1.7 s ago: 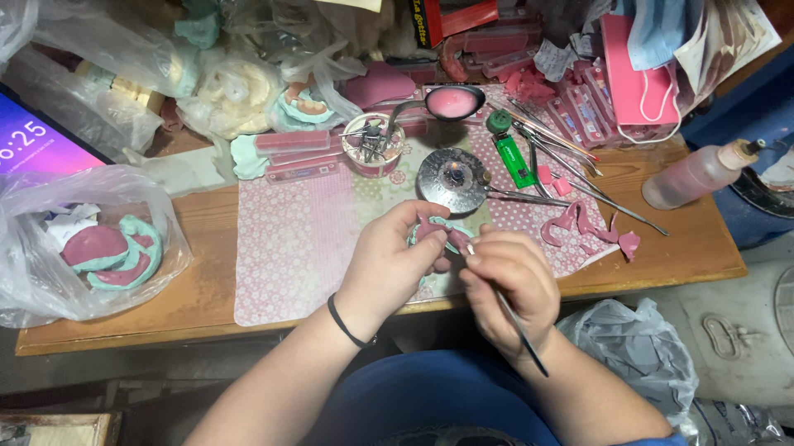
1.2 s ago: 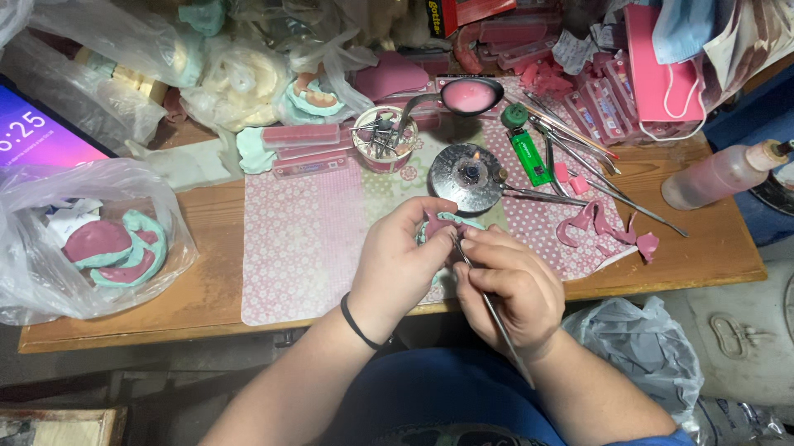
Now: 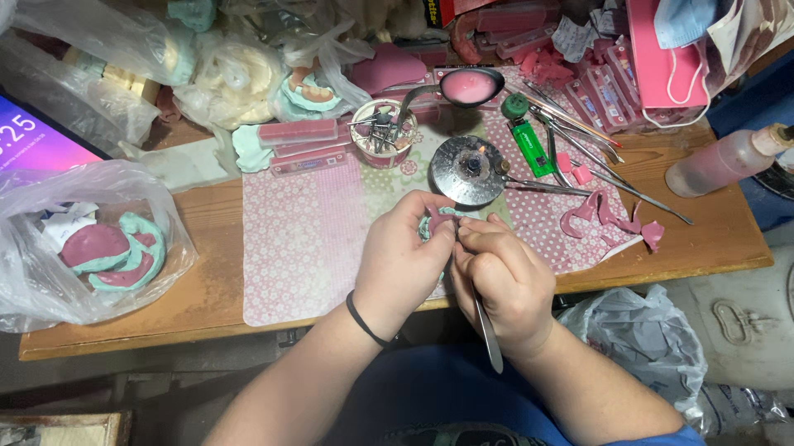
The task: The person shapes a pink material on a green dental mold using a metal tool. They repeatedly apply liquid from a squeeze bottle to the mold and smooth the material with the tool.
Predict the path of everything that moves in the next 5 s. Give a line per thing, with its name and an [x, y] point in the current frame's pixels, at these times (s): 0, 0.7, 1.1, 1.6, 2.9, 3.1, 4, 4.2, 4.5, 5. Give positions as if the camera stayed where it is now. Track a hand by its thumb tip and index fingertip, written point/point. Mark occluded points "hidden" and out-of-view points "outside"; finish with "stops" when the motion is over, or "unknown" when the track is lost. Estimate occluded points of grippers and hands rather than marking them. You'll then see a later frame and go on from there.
green dental mold with pink wax: [439, 223] [445, 225] [457, 244] [443, 225] stops
flat-handled metal carving tool: [481, 310] [520, 299] [561, 270] [497, 309] [510, 303] [524, 299] [508, 295] [511, 293] [524, 291] [519, 295]
left hand: [444, 229]/[451, 210] [450, 230]/[460, 210] [461, 246]/[474, 226] [445, 230]/[456, 206] [451, 231]/[460, 212] stops
right hand: [450, 244]/[460, 265] [473, 254]/[484, 272] [488, 260]/[506, 267] [452, 253]/[463, 270] [468, 252]/[477, 270] [470, 255]/[483, 268] [464, 246]/[475, 264] [470, 248]/[478, 267] [477, 253]/[484, 265] [464, 249]/[480, 263]

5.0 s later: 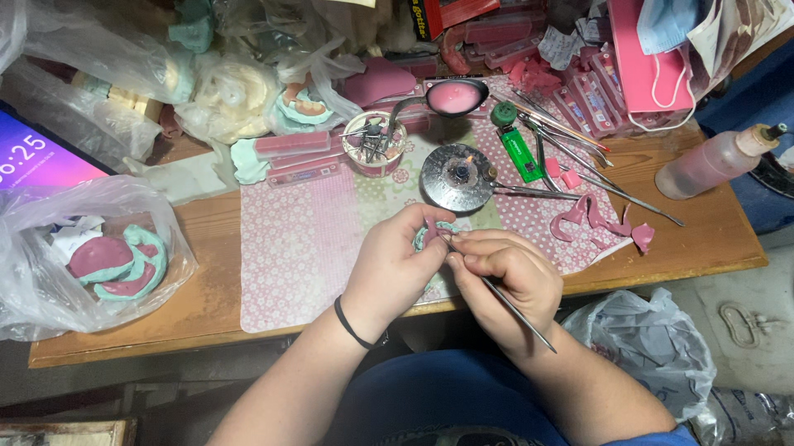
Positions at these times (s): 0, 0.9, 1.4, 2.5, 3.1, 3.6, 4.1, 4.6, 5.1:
green dental mold with pink wax: [435, 234] [437, 234] [439, 235] [434, 232] [433, 232] [433, 233] [448, 240] [447, 242] [458, 261]
flat-handled metal carving tool: [502, 299] [499, 297] [503, 298] [482, 275] [469, 266] [463, 253] [538, 232] [753, 313] [624, 312]
left hand: [438, 240]/[450, 217] [436, 242]/[452, 220] [440, 243]/[454, 221] [440, 238]/[447, 217] [438, 238]/[447, 214] [439, 234]/[445, 218] [442, 241]/[451, 222] [442, 241]/[452, 225] [462, 264]/[457, 243]
right hand: [449, 254]/[464, 267] [457, 252]/[465, 269] [460, 256]/[464, 270] [450, 236]/[467, 248] [447, 237]/[459, 232] [450, 232]/[454, 217] [500, 225]/[522, 205] [733, 289]/[767, 281] [569, 286]/[607, 286]

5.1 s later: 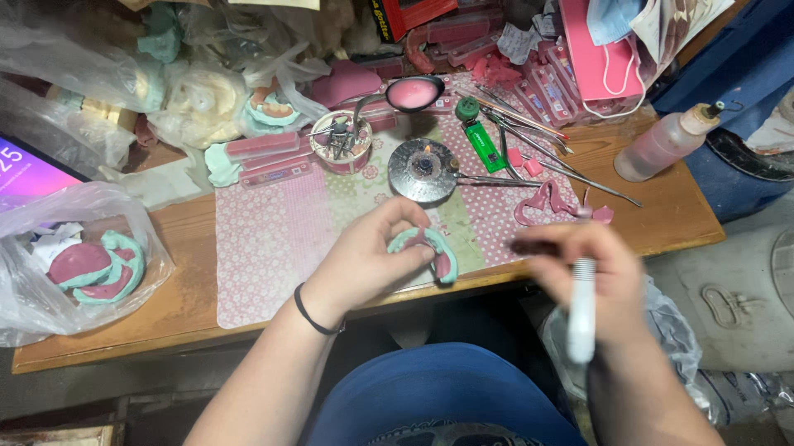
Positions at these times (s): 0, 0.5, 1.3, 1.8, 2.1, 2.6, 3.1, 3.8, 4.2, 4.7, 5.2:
green dental mold with pink wax: [426, 249] [430, 231] [421, 221] [424, 222] [422, 217] [424, 220] [422, 221] [419, 233] stops
flat-handled metal carving tool: [583, 287] [503, 260] [676, 179] [535, 277] [518, 270] [520, 264] [528, 267] [678, 181] [605, 245] [518, 261] [497, 271]
translucent squeeze bottle with pink liquid: [663, 144] [663, 144] [662, 145] [500, 238] [480, 236] [482, 230] [489, 233] [655, 145] [653, 138] stops
left hand: [429, 252]/[424, 232] [436, 242]/[423, 191] [437, 222]/[429, 194] [408, 196]/[431, 190] [365, 182]/[426, 181] [360, 185]/[424, 181] [369, 187]/[426, 180] [435, 228]/[436, 210] [432, 220]/[429, 204] [437, 218]/[432, 196] [436, 220]/[432, 198]
right hand: [532, 266]/[566, 264] [450, 246]/[489, 231] [624, 163]/[691, 161] [486, 271]/[536, 252] [473, 259]/[515, 256] [477, 250]/[519, 250] [485, 250]/[528, 250] [633, 159]/[694, 163] [580, 208]/[551, 197] [453, 234]/[465, 224] [435, 230]/[454, 242]

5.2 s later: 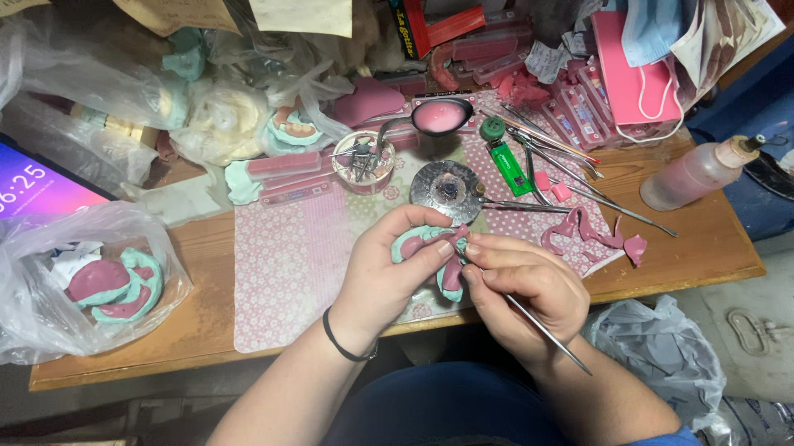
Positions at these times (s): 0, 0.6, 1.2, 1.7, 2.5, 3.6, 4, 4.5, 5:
green dental mold with pink wax: [438, 254] [436, 256] [438, 261] [444, 267] [437, 265] [443, 275] stops
flat-handled metal carving tool: [525, 312] [522, 314] [532, 310] [559, 300] [524, 322] [555, 321] [526, 329] [507, 335] [525, 337]
left hand: [458, 249]/[453, 225] [447, 248]/[444, 226] [450, 255]/[450, 232] [455, 260]/[454, 238] [462, 268]/[462, 245] [468, 275]/[471, 252] [455, 269]/[458, 243] [460, 269]/[466, 245] [462, 273]/[467, 248]
right hand: [458, 263]/[479, 279] [460, 262]/[476, 282] [476, 271]/[484, 286] [495, 286]/[519, 288] [463, 276]/[479, 294] [484, 291]/[503, 300] [465, 289]/[482, 304] [456, 286]/[467, 303] [467, 288]/[479, 305]

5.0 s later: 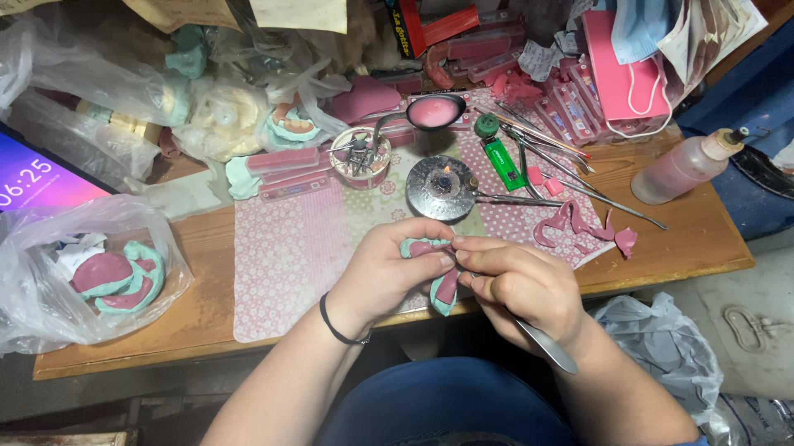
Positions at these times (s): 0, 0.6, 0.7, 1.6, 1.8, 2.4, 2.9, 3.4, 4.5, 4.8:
flat-handled metal carving tool: [517, 321] [497, 317] [488, 318] [483, 314] [489, 315] [504, 322] [549, 271] [486, 277] [660, 275] outside
left hand: [458, 263]/[463, 239] [450, 244]/[454, 224] [448, 247]/[450, 228] [438, 239]/[444, 219] [448, 252]/[453, 232] [455, 265]/[462, 241] [460, 256]/[460, 233] [451, 254]/[455, 231] [450, 261]/[441, 243] [448, 261]/[438, 239]
right hand: [462, 274]/[473, 292] [444, 280]/[462, 292] [442, 275]/[454, 288] [439, 268]/[454, 286] [444, 270]/[456, 289] [453, 278]/[465, 295] [503, 231]/[479, 224] [444, 240]/[464, 257] [615, 234]/[668, 242] [769, 279]/outside

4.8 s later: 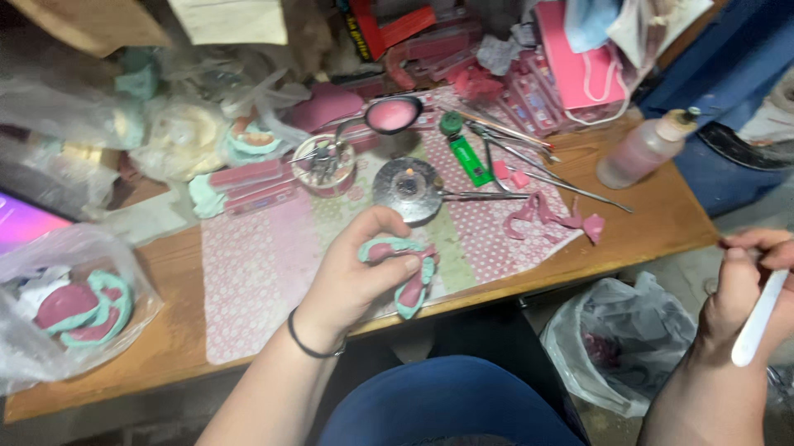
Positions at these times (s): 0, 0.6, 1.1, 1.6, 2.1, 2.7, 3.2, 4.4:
green dental mold with pink wax: [404, 266] [396, 255] [394, 258] [394, 259] [397, 259] [401, 248] stops
flat-handled metal carving tool: [767, 304] [672, 193] [541, 311] [518, 320] [521, 314] [650, 181] [579, 289] [488, 276]
translucent squeeze bottle with pink liquid: [641, 151] [638, 152] [484, 278] [461, 282] [468, 277] [622, 146] [610, 142] [610, 142]
left hand: [417, 263]/[405, 241] [411, 251]/[401, 214] [384, 237]/[393, 208] [376, 230]/[394, 208] [374, 229]/[394, 207] [412, 255]/[397, 215] [410, 258]/[397, 218] [407, 262]/[402, 219]
right hand: [735, 251]/[766, 261] [626, 166]/[686, 163] [485, 312]/[528, 280] [460, 313]/[513, 292] [466, 304]/[518, 287] [612, 163]/[666, 158] [537, 262]/[526, 246] [456, 279]/[455, 270]

